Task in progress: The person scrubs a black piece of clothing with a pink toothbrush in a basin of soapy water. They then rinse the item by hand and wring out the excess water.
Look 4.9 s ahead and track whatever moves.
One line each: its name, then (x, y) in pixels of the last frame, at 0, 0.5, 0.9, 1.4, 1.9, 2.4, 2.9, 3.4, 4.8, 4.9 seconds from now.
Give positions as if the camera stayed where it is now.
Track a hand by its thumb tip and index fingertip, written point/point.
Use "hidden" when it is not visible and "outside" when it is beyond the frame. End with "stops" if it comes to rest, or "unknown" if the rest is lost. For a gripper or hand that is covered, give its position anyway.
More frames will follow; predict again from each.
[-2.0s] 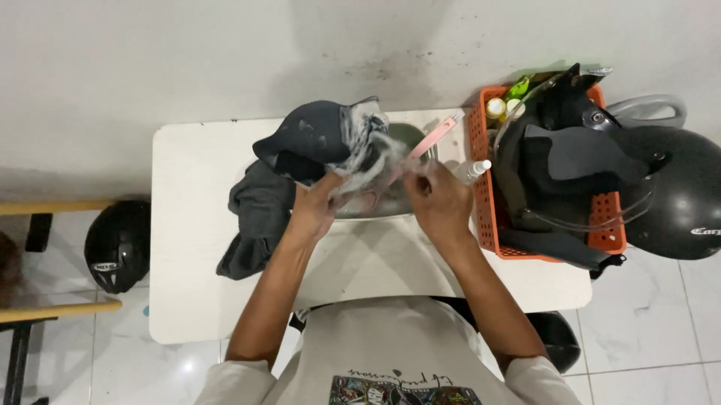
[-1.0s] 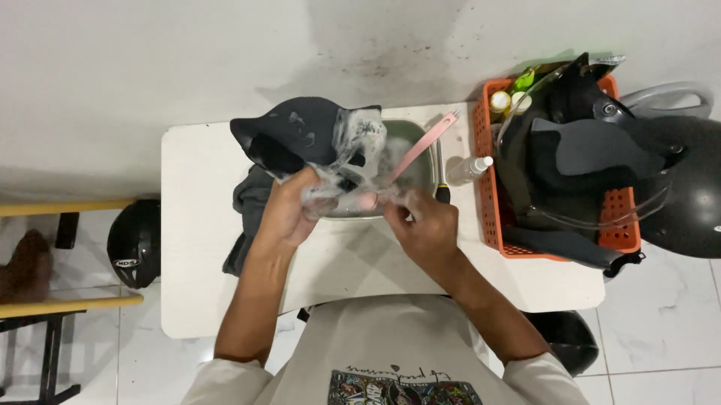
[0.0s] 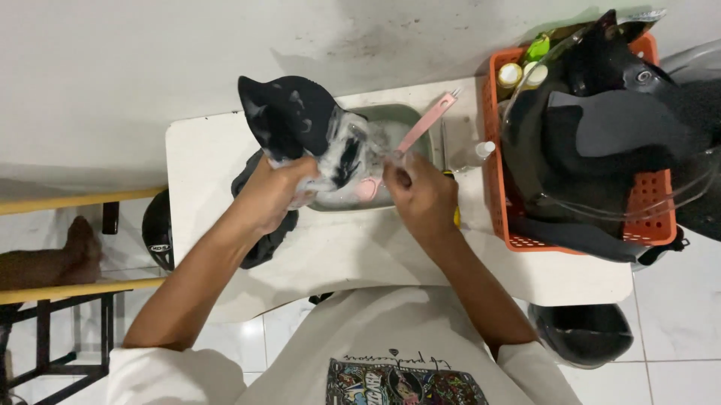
black helmet cheek pad: (302, 129) (295, 129) (287, 132) (294, 124) (302, 134) (305, 126) (292, 90) (303, 72) (364, 147) (362, 167)
left hand: (321, 170)/(323, 160) (315, 167)/(315, 157) (316, 171)/(311, 157) (318, 167)/(315, 157) (319, 167)/(314, 155) (312, 163)/(303, 169) (280, 124)/(244, 151) (295, 115)/(288, 133) (426, 177)/(445, 186) (413, 183)/(435, 193)
right hand: (395, 161)/(404, 178) (374, 192)/(390, 210) (379, 186)/(391, 198) (378, 198)/(386, 202) (375, 175)/(387, 177) (391, 167)/(405, 176) (388, 183)/(406, 193) (375, 169)/(384, 167) (406, 156)/(434, 172) (401, 166)/(426, 184)

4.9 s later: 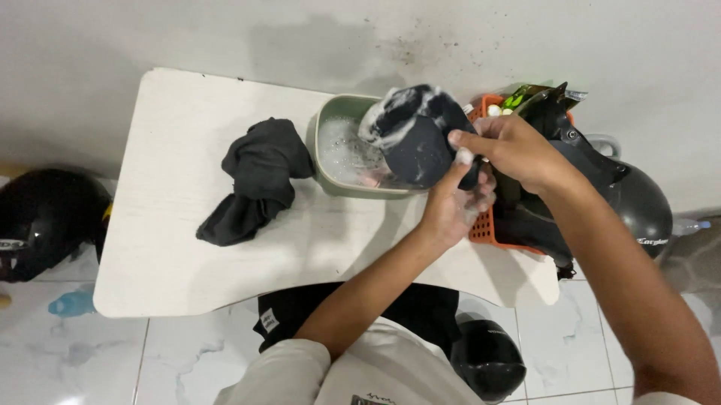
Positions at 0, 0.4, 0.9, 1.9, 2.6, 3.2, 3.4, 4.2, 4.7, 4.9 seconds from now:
black helmet cheek pad: (418, 135) (425, 138) (423, 140) (440, 137) (345, 98) (402, 110) (395, 89) (384, 92) (384, 76) (385, 77)
left hand: (470, 150)/(479, 166) (475, 172)/(475, 189) (454, 183)/(455, 200) (444, 131)/(420, 64) (428, 129)/(428, 109) (415, 134)/(420, 141) (359, 139)/(409, 92) (397, 128)/(385, 149) (391, 120)/(375, 131) (382, 126)/(364, 138)
right hand: (457, 137)/(474, 156) (458, 164)/(473, 172) (446, 135)/(467, 140) (447, 110)/(482, 109) (436, 98)/(462, 150) (411, 153)/(401, 146) (387, 137)/(382, 131) (395, 126)/(381, 135) (379, 120)/(370, 119) (376, 121)/(379, 101)

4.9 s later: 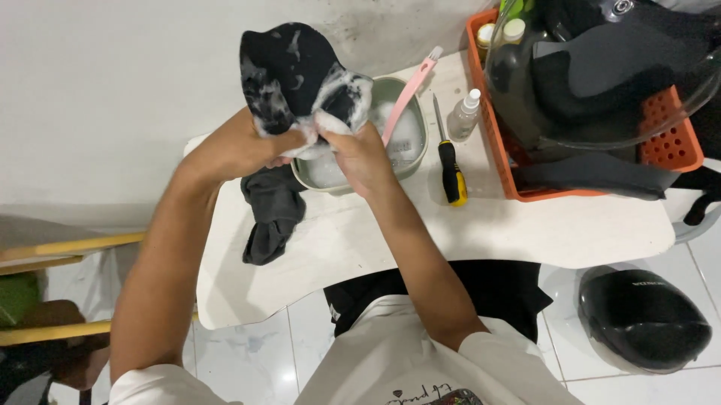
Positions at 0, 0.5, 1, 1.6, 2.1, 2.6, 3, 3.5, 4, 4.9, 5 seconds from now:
black helmet cheek pad: (300, 81) (297, 91) (307, 65) (328, 83) (307, 66) (288, 68) (256, 81) (203, 96) (104, 105) (355, 83) (359, 59)
dark gray cloth: (272, 214) (272, 214) (272, 214) (272, 214) (272, 214) (272, 214) (272, 214) (272, 210) (302, 143) outside outside
left hand: (311, 131)/(302, 149) (305, 142)/(291, 159) (282, 114)/(268, 119) (284, 117)/(264, 101) (276, 110)/(234, 111) (276, 105)/(242, 119) (252, 97)/(228, 118) (191, 90)/(169, 143) (130, 125)/(137, 127) (275, 6)/outside outside
right hand: (317, 124)/(319, 100) (345, 118)/(346, 109) (351, 81)/(325, 66) (359, 78)/(325, 59) (320, 98)/(314, 107) (366, 121)/(366, 133) (370, 119)/(371, 117) (270, 197)/(275, 181) (367, 134)/(353, 121) outside/(342, 5) outside

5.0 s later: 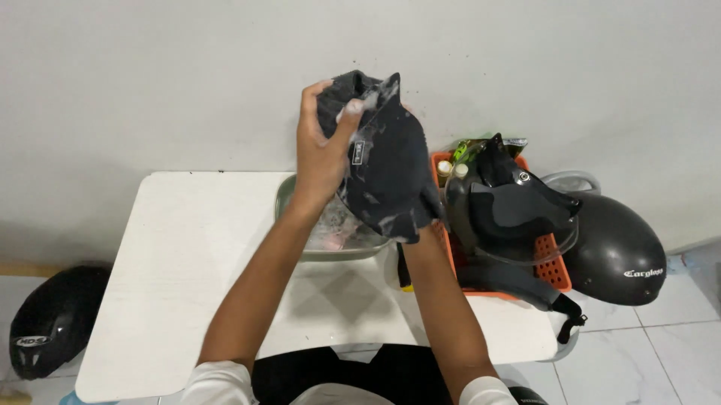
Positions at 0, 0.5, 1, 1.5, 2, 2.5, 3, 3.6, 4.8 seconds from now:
black helmet cheek pad: (389, 163) (361, 143) (376, 149) (419, 169) (382, 158) (401, 154) (489, 189) (487, 179) (389, 150)
dark gray cloth: (340, 101) (301, 85) (311, 111) (355, 178) (295, 107) (336, 109) (413, 150) (428, 126) (314, 95)
left hand: (356, 101)/(334, 80) (323, 110)/(274, 82) (335, 146)/(332, 98) (330, 193)/(352, 171) (328, 135)/(277, 100) (338, 113)/(323, 90) (394, 183)/(387, 113) (404, 185)/(398, 172) (346, 116)/(329, 87)
right hand: (434, 130)/(374, 119) (352, 139)/(362, 127) (387, 155)/(409, 162) (373, 177)/(393, 116) (395, 129)/(390, 102) (397, 176)/(397, 161) (418, 172)/(419, 156) (429, 174)/(428, 160) (441, 130)/(430, 114)

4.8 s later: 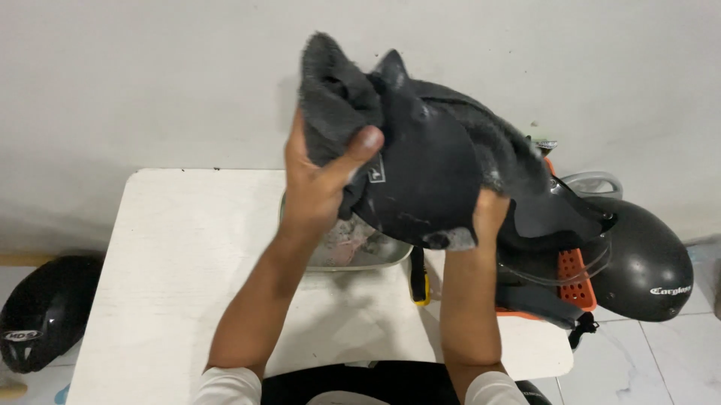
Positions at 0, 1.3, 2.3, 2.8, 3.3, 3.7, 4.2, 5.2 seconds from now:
black helmet cheek pad: (422, 169) (409, 196) (448, 188) (429, 177) (467, 117) (444, 100) (454, 136) (370, 236)
dark gray cloth: (338, 107) (244, 121) (192, 129) (357, 182) (314, 150) (379, 189) (180, 268) (203, 257)
left hand: (376, 133)/(353, 91) (283, 161)/(222, 53) (174, 179)/(131, 145) (385, 185)/(357, 163) (354, 206)/(312, 180) (380, 223)/(372, 186) (238, 284)/(214, 257) (363, 214)/(366, 215)
right hand: (485, 145)/(468, 121) (435, 203)/(456, 223) (519, 207)/(507, 200) (463, 169)/(470, 200) (511, 175)/(493, 211) (469, 229)/(459, 226) (527, 149)/(500, 148) (446, 209)/(461, 178)

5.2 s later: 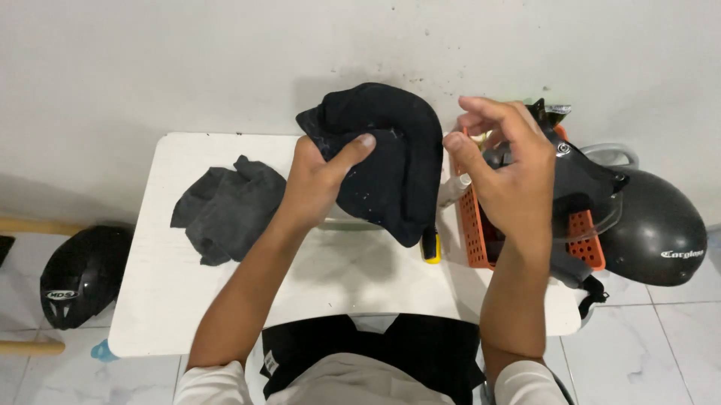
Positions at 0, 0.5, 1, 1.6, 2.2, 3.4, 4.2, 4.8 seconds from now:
black helmet cheek pad: (381, 158) (378, 159) (365, 135) (413, 106) (414, 118) (421, 144) (419, 150) (471, 111)
left hand: (375, 135)/(377, 139) (403, 144)/(396, 136) (369, 101)/(364, 107) (416, 122)/(403, 48) (406, 94)/(412, 71) (410, 106)/(393, 117) (397, 112)/(394, 116) (259, 181)/(240, 162)
right hand: (450, 131)/(466, 103) (405, 160)/(406, 122) (394, 133)/(411, 96) (454, 89)/(458, 71) (428, 104)/(450, 71) (425, 124)/(432, 107) (421, 124)/(425, 113) (498, 87)/(517, 81)

